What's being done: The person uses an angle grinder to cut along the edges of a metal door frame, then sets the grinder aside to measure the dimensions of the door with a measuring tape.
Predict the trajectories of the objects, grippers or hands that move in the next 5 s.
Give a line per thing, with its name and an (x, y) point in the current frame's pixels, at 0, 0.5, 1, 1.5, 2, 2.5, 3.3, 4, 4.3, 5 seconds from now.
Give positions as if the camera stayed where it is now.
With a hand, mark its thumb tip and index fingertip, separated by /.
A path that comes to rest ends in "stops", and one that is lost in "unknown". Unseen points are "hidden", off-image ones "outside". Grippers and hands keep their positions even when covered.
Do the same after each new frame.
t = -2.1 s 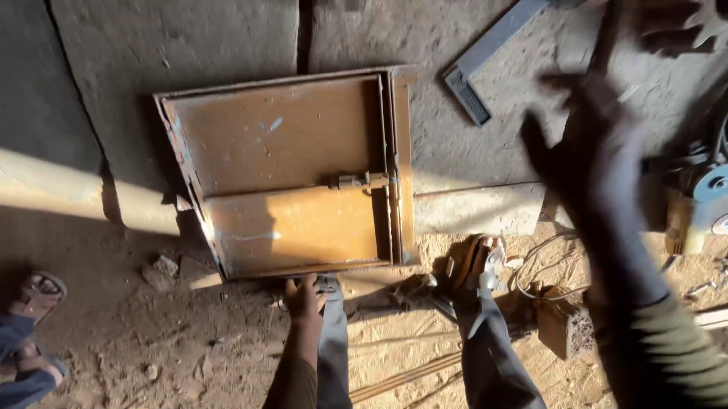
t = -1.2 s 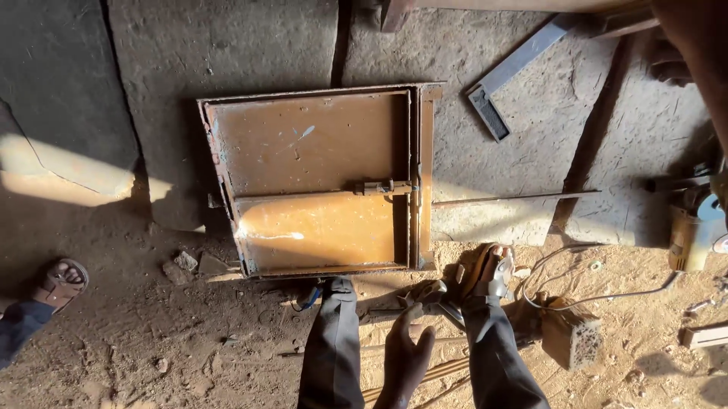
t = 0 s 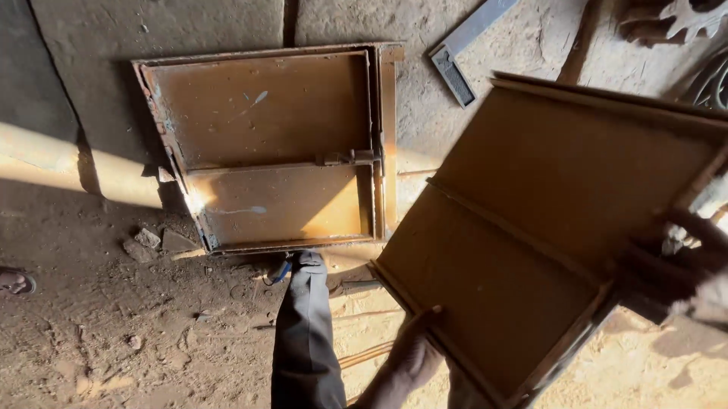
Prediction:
brown metal door panel without latch: (540, 233) (501, 147) (476, 136) (483, 139) (488, 144) (490, 134) (491, 134) (497, 141) (492, 134) (492, 138)
small white chalk stick: (680, 236) (603, 122) (551, 114) (555, 199) hidden hidden hidden hidden hidden hidden
left hand: (436, 315)/(447, 304) (484, 243)/(485, 242) (471, 219)/(467, 219) (475, 234)/(469, 235) (450, 318)/(437, 317) (444, 308)/(433, 303) stops
right hand: (638, 265)/(617, 253) (594, 108)/(590, 119) (552, 126)/(544, 128) (540, 201)/(549, 183) (493, 220)/(479, 216) (493, 212)/(477, 215) (492, 211)/(482, 222) (497, 211)/(485, 213) (493, 212)/(487, 226) (492, 211)/(484, 222)

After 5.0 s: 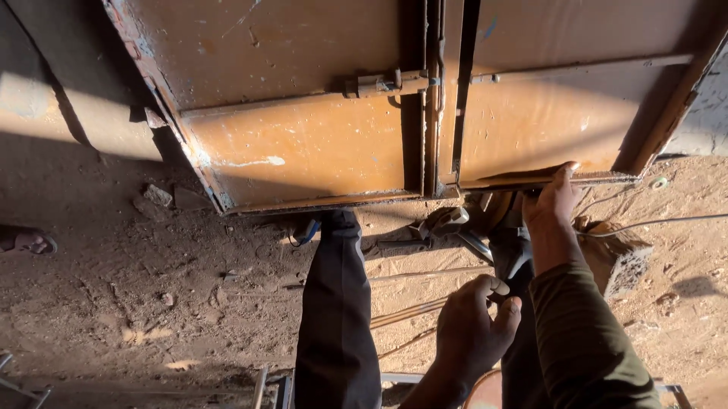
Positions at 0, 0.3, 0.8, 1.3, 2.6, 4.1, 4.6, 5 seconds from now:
blue tape measure: (308, 231) (308, 231) (308, 231) (308, 231) (308, 231) (308, 231) (308, 231) (290, 227)
left hand: (517, 301)/(502, 292) (520, 298)/(503, 287) (521, 299)/(504, 291) (523, 304)/(507, 293) (529, 305)/(513, 296) (416, 246)/(395, 238) (268, 286)/(260, 283) (299, 233)/(289, 224)
right hand: (577, 160)/(558, 175) (581, 152)/(556, 163) (579, 161)/(554, 168) (579, 164)/(561, 176) (569, 167)/(549, 161) (520, 278)/(529, 261) (498, 279)/(502, 260) (479, 288)/(480, 267)

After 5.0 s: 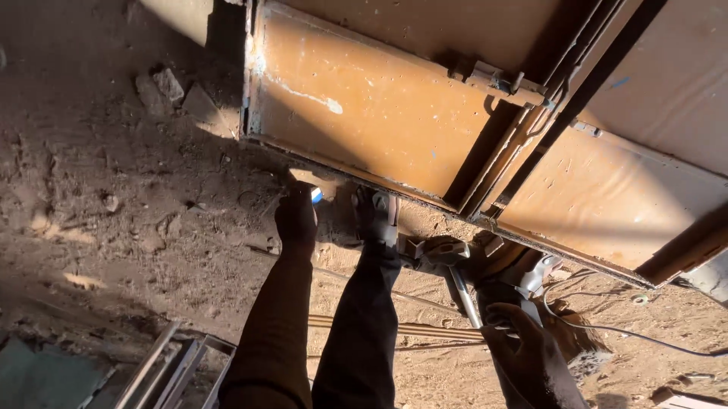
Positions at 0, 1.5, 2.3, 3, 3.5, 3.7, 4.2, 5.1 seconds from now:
blue tape measure: (313, 197) (526, 408) (414, 284) outside outside outside outside outside
small white chalk stick: (507, 333) hidden hidden hidden (557, 334) (548, 329) (533, 318) (529, 316)
left hand: (313, 207)/(307, 193) (501, 389)/(505, 363) (408, 281)/(396, 262) outside outside outside outside outside
right hand: (487, 333)/(492, 312) (529, 367)/(521, 354) (673, 383)/(693, 387) (561, 343)/(568, 313) (541, 329)/(543, 301) (534, 325)/(536, 299) (518, 313)/(520, 290) (515, 311)/(516, 290)

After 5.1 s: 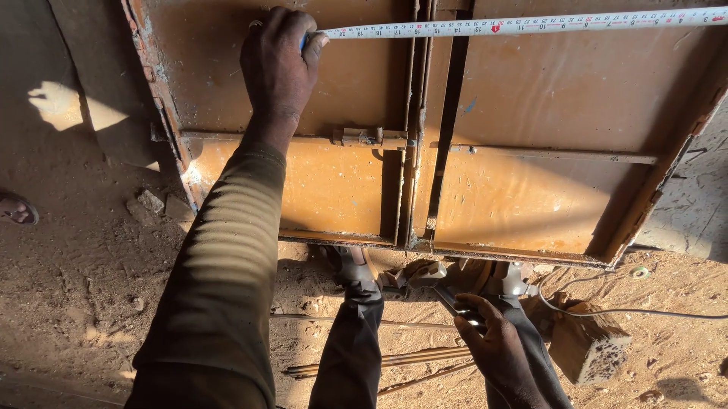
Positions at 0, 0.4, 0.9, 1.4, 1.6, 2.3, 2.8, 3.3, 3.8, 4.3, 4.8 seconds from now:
blue tape measure: (303, 42) (382, 300) (429, 338) (419, 337) (438, 348) (463, 361) (469, 363) (450, 351) (343, 93) (336, 20) (358, 30)
left hand: (329, 36)/(311, 26) (392, 310)/(390, 330) (433, 331)/(440, 328) (417, 325)/(424, 317) (394, 324)/(396, 316) (369, 326)/(384, 316) (388, 332)/(386, 316) (470, 365)/(463, 324) (371, 87)/(362, 81) (353, 22)/(349, 22) (379, 28)/(369, 29)
right hand: (457, 319)/(459, 299) (453, 331)/(454, 308) (434, 363)/(430, 324) (424, 370)/(417, 329) (429, 377)/(422, 338) (449, 359)/(445, 348) (454, 361)/(451, 349) (472, 336)/(459, 334) (442, 335)/(433, 321) (454, 319)/(443, 308) (459, 312)/(450, 301)

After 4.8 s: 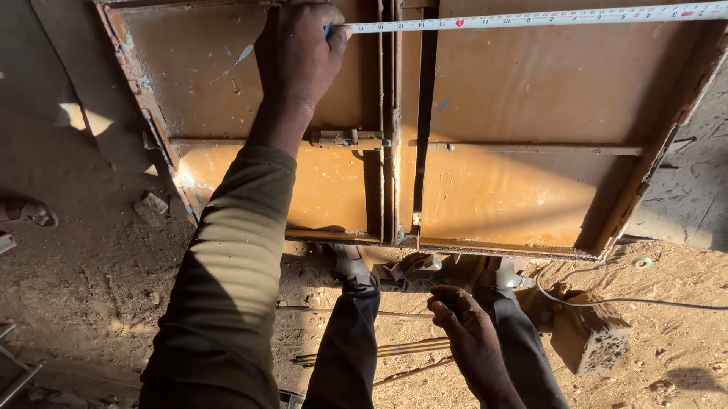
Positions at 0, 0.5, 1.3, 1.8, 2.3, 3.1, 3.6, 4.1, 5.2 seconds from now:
blue tape measure: (328, 32) (332, 32) (464, 254) (492, 116) (504, 51) (519, 57) (515, 44) (522, 40) (501, 43)
small white chalk stick: hidden hidden hidden (563, 89) (577, 14) (574, 21) (572, 14) hidden (575, 11)
left hand: (349, 29)/(339, 30) (350, 29)/(340, 27) (463, 242)/(463, 233) (269, 55)/(282, 74) (260, 32)/(268, 61) (279, 34)/(282, 37) (281, 29)/(287, 35) (281, 25)/(286, 35) (261, 23)/(266, 32)
right hand: (437, 305)/(431, 295) (431, 301)/(424, 292) (445, 293)/(467, 244) (481, 135)/(497, 106) (505, 74)/(490, 33) (500, 77)/(488, 36) (497, 70)/(478, 29) (522, 54)/(508, 31) (504, 72)/(481, 35)

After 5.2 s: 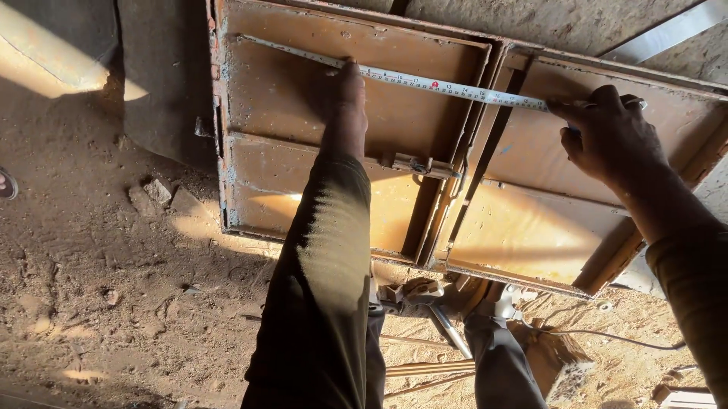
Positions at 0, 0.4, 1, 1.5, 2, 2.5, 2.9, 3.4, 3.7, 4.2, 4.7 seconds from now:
blue tape measure: (572, 116) (572, 118) (472, 392) (455, 382) (462, 384) stops
left hand: (347, 50)/(345, 58) (347, 44)/(347, 51) (411, 354)/(430, 365) (435, 346)/(447, 340) (443, 357)/(455, 352) (446, 356)/(458, 351) stops
right hand: (566, 138)/(551, 104) (565, 138)/(550, 103) (499, 367)/(496, 326) (455, 396)/(459, 352) (452, 400)/(466, 351) (460, 404)/(471, 352) (460, 403)/(470, 350) (463, 402)/(471, 350) (463, 401)/(470, 349) (464, 398)/(474, 350) (461, 395)/(472, 347)

